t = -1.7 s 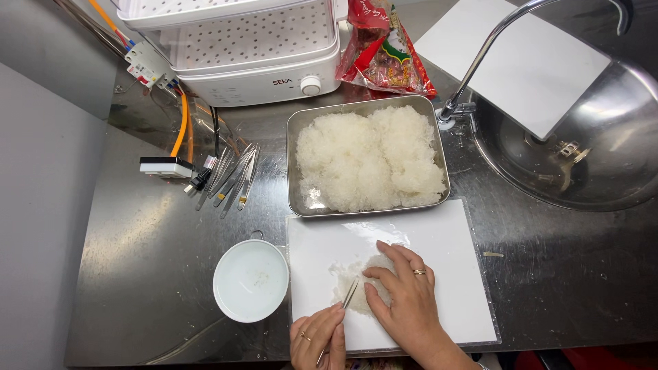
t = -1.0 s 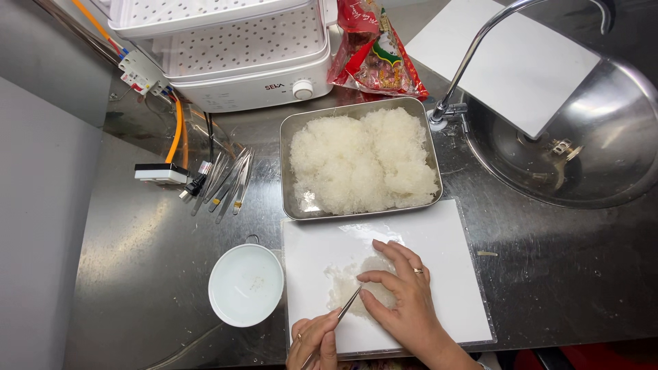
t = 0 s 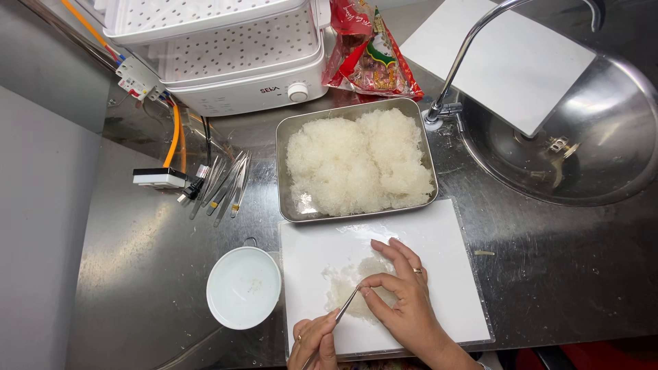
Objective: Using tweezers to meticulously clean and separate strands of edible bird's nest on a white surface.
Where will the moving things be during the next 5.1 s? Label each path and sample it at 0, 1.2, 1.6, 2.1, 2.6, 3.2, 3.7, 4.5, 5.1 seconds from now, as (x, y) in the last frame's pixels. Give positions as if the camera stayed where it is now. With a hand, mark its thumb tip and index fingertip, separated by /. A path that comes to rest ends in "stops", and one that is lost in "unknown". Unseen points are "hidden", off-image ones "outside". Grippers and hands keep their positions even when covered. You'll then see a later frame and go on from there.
metal tweezers: (337, 319) (297, 322) (253, 330) (348, 307) (340, 317) (341, 313) (340, 310) (345, 308) (346, 307)
left hand: (327, 333)/(335, 319) (286, 340)/(294, 318) (253, 354)/(252, 342) (350, 320)/(353, 308) (340, 332)/(345, 320) (340, 325)/(346, 315) (338, 325)/(343, 313) (343, 321)/(348, 309) (345, 319)/(348, 307)
right hand: (363, 291)/(359, 292) (370, 286)/(368, 289) (382, 282)/(373, 271) (372, 278)/(370, 263) (377, 286)/(359, 274) (379, 283)/(369, 273) (376, 290)/(361, 274) stops

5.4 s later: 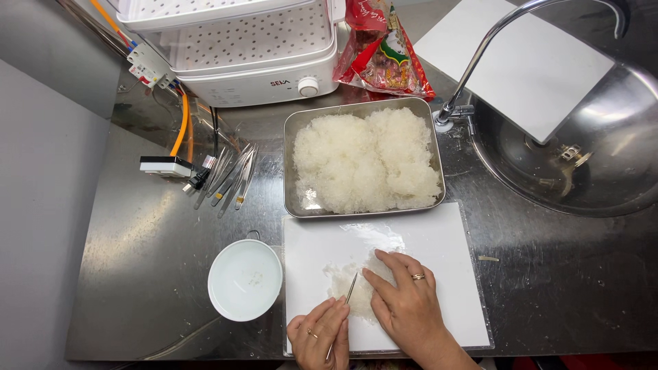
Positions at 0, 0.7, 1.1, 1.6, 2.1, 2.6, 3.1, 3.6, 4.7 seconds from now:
metal tweezers: (345, 304) (347, 305) (346, 305) (347, 304) (347, 305) (356, 317) (356, 316) (347, 319) (275, 323)
left hand: (344, 317)/(348, 307) (345, 316)/(349, 306) (343, 322)/(349, 310) (346, 316)/(350, 305) (345, 318)/(350, 307) (352, 334)/(358, 326) (350, 335)/(358, 329) (338, 339)/(344, 328) (272, 343)/(271, 328)
right hand: (377, 291)/(364, 275) (378, 292)/(366, 275) (379, 289)/(367, 276) (380, 288)/(370, 280) (380, 288)/(370, 280) (370, 289)/(368, 276) (374, 288)/(372, 289) stops

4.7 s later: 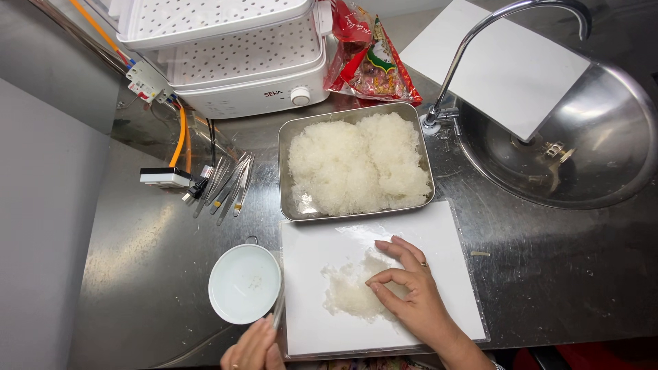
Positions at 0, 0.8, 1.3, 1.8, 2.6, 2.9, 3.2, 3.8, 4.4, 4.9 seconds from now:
metal tweezers: (275, 324) (319, 338) (242, 328) (328, 334) (345, 324) (355, 328) (358, 327) (359, 324) (351, 327) (341, 325)
left hand: (272, 344)/(271, 329) (304, 350)/(315, 342) (242, 346)/(241, 335) (321, 345)/(326, 330) (343, 333)/(347, 327) (350, 339)/(357, 331) (352, 343)/(358, 333) (352, 341)/(360, 331) (337, 339)/(346, 329) (326, 340)/(338, 327)
right hand: (371, 285)/(368, 287) (344, 308)/(344, 309) (409, 288)/(395, 291) (381, 290)/(379, 280) (385, 300)/(385, 293) (386, 300)/(388, 300) (386, 298)/(387, 295) (385, 299)/(383, 286) (378, 298)/(374, 301) (380, 298)/(379, 302)

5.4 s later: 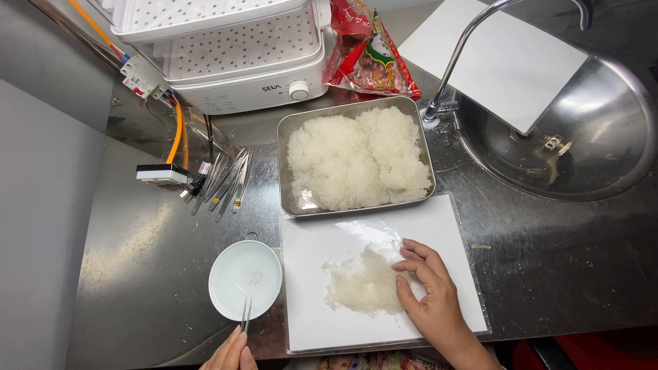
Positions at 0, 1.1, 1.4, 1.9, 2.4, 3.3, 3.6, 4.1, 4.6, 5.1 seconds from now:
metal tweezers: (244, 326) (344, 313) (347, 313) (347, 318) (343, 320) (247, 323) (324, 322) (345, 314) (360, 317) (363, 318)
left hand: (244, 346)/(242, 333) (341, 330)/(344, 318) (345, 331)/(347, 319) (338, 331)/(346, 321) (331, 330)/(339, 315) (248, 343)/(244, 333) (324, 348)/(323, 334) (343, 326)/(347, 317) (356, 335)/(359, 325) (360, 332)/(363, 323)
right hand: (400, 279)/(393, 270) (373, 292)/(372, 274) (373, 291)/(374, 274) (368, 297)/(370, 281) (378, 291)/(379, 297) (390, 286)/(391, 270) (388, 288)/(387, 280) stops

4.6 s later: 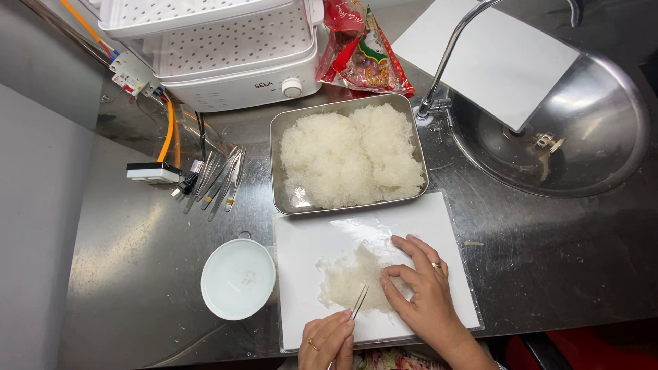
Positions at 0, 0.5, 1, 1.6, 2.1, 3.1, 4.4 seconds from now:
right hand: (383, 282)/(382, 280) (383, 282)/(383, 280) (383, 282)/(384, 281) (381, 287)/(382, 269) stops

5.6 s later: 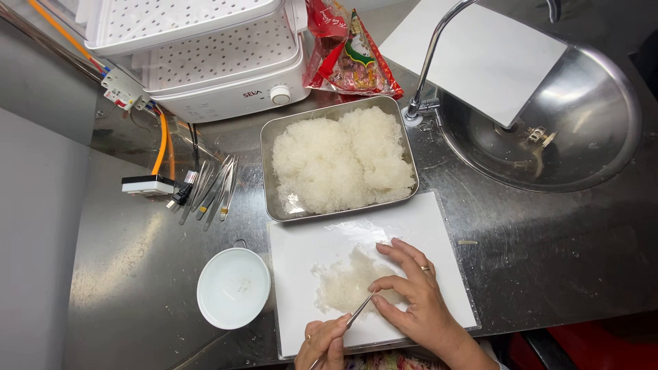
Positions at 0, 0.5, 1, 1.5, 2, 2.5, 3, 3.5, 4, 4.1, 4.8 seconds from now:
metal tweezers: (349, 323) (337, 319) (241, 333) (349, 322) (350, 320) (280, 323) (273, 346) (355, 341) (363, 332) stops
left hand: (336, 335)/(345, 324) (326, 331)/(336, 314) (239, 357)/(237, 344) (341, 338)/(347, 325) (342, 336)/(348, 323) (282, 353)/(280, 329) (268, 360)/(273, 360) (353, 357)/(356, 349) (361, 348)/(364, 342) (356, 348)/(362, 342) (356, 348)/(362, 338)
right hand: (373, 297)/(372, 293) (381, 291)/(381, 293) (378, 293)/(380, 295) (372, 292)/(374, 292) (372, 292)/(374, 293) (389, 282)/(387, 283) (381, 299)/(368, 298) (382, 297)/(378, 295) (382, 294)/(377, 292) stops

